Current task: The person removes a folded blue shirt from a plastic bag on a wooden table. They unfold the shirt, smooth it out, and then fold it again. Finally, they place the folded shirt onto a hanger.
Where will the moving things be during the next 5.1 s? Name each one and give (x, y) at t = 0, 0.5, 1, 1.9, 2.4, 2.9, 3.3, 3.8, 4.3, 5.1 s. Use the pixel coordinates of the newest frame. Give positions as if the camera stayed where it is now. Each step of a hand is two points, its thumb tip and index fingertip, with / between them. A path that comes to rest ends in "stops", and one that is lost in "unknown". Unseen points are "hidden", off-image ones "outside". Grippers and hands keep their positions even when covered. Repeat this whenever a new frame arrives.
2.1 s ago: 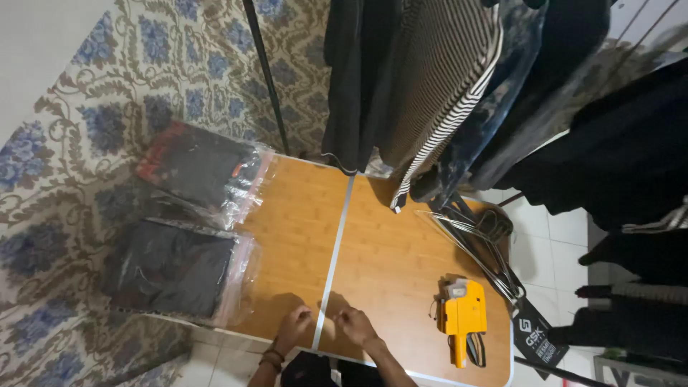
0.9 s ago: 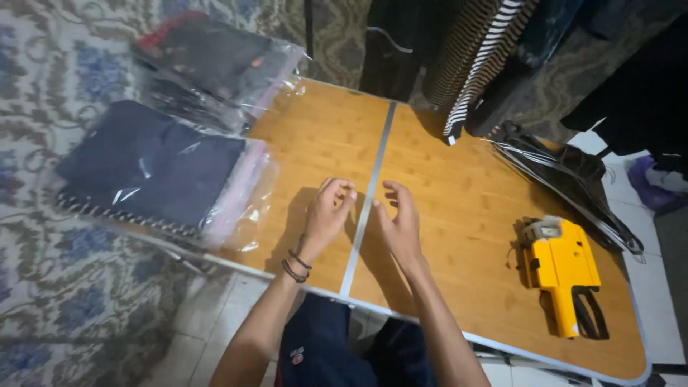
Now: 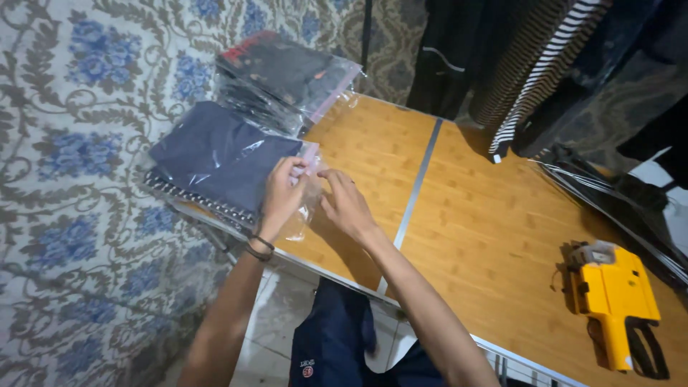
folded navy blue shirt: (224, 159) (220, 156) (223, 158) (226, 156) (329, 159) (420, 219) (420, 226) (411, 231) (396, 234) (398, 221)
clear plastic zip bag: (233, 162) (231, 161) (233, 165) (235, 163) (333, 160) (418, 219) (416, 228) (409, 233) (399, 237) (401, 225)
left hand: (309, 172)/(307, 165) (199, 160)/(195, 152) (184, 145)/(164, 124) (185, 137)/(163, 123) (287, 128)/(267, 108) (379, 186)/(366, 168) (372, 198)/(354, 182) (362, 208)/(342, 194) (426, 225)/(422, 198) (467, 214)/(471, 206)
right hand: (322, 198)/(321, 175) (287, 194)/(267, 170) (273, 193)/(255, 172) (276, 182)/(263, 173) (389, 196)/(378, 183) (463, 256)/(462, 241) (475, 261)/(474, 232) (464, 251)/(473, 243) (462, 251)/(480, 232) (458, 230)/(459, 220)

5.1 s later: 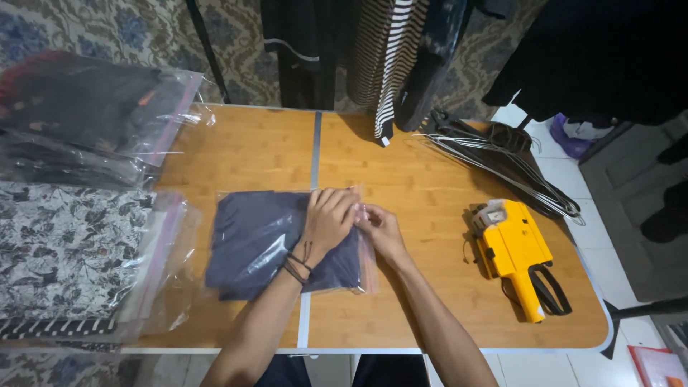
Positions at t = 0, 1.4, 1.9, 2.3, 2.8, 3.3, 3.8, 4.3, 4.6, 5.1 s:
left hand: (355, 208)/(356, 198) (362, 217)/(360, 208) (359, 214)/(358, 206) (359, 214)/(358, 212) (367, 224)/(360, 215) (357, 218)/(355, 214) (357, 221)/(355, 213) (353, 223)/(360, 220) (348, 221)/(352, 221) (353, 226)/(354, 217)
right hand: (355, 221)/(354, 209) (375, 210)/(356, 212) (373, 212)/(366, 215) (373, 217)/(368, 217) (365, 222)/(361, 219) (364, 222)/(362, 223) (367, 219)/(353, 219) (368, 213)/(362, 221) (366, 213)/(363, 220) (362, 221)/(354, 227)

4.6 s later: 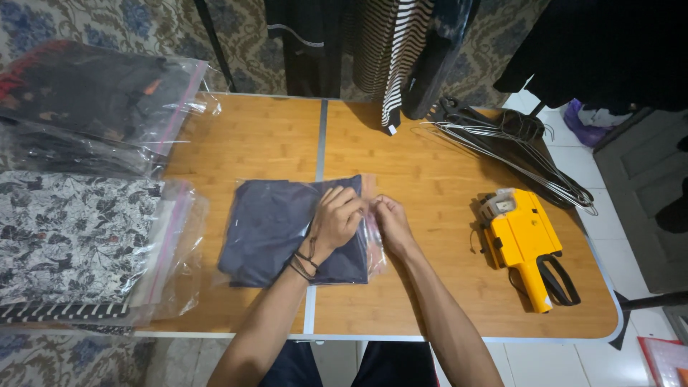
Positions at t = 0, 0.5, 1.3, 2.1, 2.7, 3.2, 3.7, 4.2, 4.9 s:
folded navy blue shirt: (294, 232) (290, 232) (288, 231) (292, 224) (291, 233) (289, 232) (289, 230) (291, 231) (309, 231)
left hand: (356, 209)/(360, 208) (361, 214)/(362, 205) (365, 228)/(377, 212) (353, 216)/(353, 214) (375, 215)/(373, 203) (357, 201)/(359, 198) (352, 194)/(356, 190) (364, 200)/(362, 194) (268, 214)/(256, 193)
right hand: (375, 201)/(372, 208) (370, 209)/(362, 215) (368, 213)/(357, 214) (376, 202)/(370, 209) (373, 199)/(368, 200) (374, 199)/(373, 200) (383, 194)/(382, 196) (354, 222)/(364, 217) (359, 219)/(367, 219)

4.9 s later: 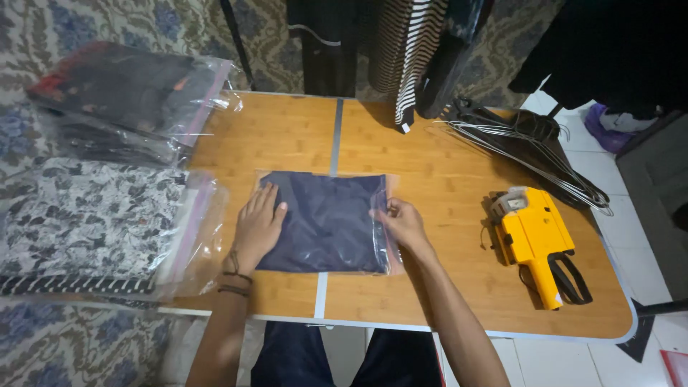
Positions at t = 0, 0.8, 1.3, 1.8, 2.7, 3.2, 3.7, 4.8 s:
folded navy blue shirt: (323, 223) (392, 239) (414, 234) (440, 208) (448, 202) (444, 196) stops
clear plastic zip bag: (326, 223) (332, 231) (316, 225) (307, 217) (303, 215) (294, 266) (298, 272) (293, 281)
left hand: (283, 205)/(273, 185) (287, 210)/(276, 189) (283, 210)/(261, 186) (271, 210)/(247, 188) (285, 222)/(266, 223) (276, 256)/(257, 274) (287, 182)/(287, 175) (297, 201)/(292, 193)
right hand: (371, 213)/(379, 213) (456, 227)/(468, 230) (478, 225)/(486, 227) (496, 174)/(509, 164) (419, 177)/(435, 155) (343, 216)/(344, 194) (338, 215)/(331, 195) (302, 202)/(296, 186)

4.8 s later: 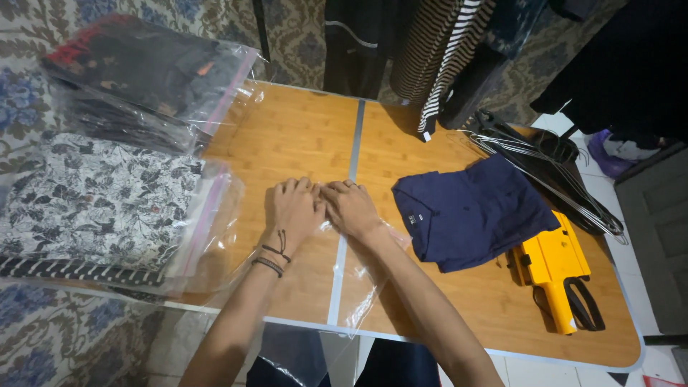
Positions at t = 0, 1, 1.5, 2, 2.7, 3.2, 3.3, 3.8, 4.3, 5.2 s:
clear plastic zip bag: (310, 285) (304, 283) (303, 282) (306, 284) (306, 285) (308, 286) (307, 285) (307, 286) (306, 285) (302, 242)
left hand: (320, 203)/(314, 194) (318, 205)/(317, 185) (321, 186)/(312, 187) (325, 186)/(309, 178) (321, 190)/(286, 155) (322, 191)/(288, 157) (322, 191)/(288, 157) (325, 191)/(290, 157) (325, 191)/(292, 158) (374, 231)/(375, 208)
right hand: (326, 205)/(321, 188) (327, 209)/(323, 193) (330, 215)/(330, 198) (322, 216)/(326, 187) (332, 226)/(335, 202) (349, 236)/(351, 211) (359, 244)/(361, 218) (387, 270)/(389, 241) (390, 277)/(394, 247) (380, 251)/(391, 225)

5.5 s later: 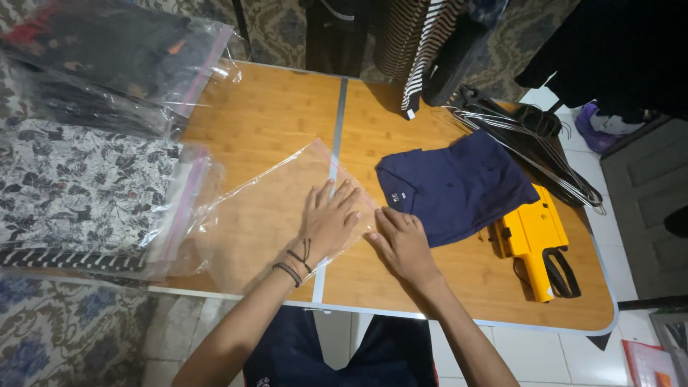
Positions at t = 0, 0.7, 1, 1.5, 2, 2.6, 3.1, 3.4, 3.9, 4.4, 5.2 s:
clear plastic zip bag: (286, 223) (290, 218) (290, 221) (296, 231) (297, 198) (299, 183) (309, 147) (303, 134) (277, 101) (272, 103) (271, 108)
left hand: (357, 215)/(357, 188) (358, 215)/(357, 188) (358, 209)/(350, 180) (284, 245)/(282, 229) (279, 242)/(267, 223) (280, 209)/(263, 189) (293, 176)/(279, 167) (281, 154)/(265, 137) (274, 141)/(254, 130) (265, 139)/(240, 127) (365, 212)/(351, 182)
right hand: (370, 236)/(379, 212) (367, 235)/(378, 213) (370, 235)/(380, 212) (376, 240)/(385, 234) (370, 236)/(371, 228) (350, 223)/(354, 209) (352, 188)/(365, 176) (334, 177)/(344, 164) (309, 151)/(317, 134) (303, 155)/(312, 130) (395, 225)/(416, 194)

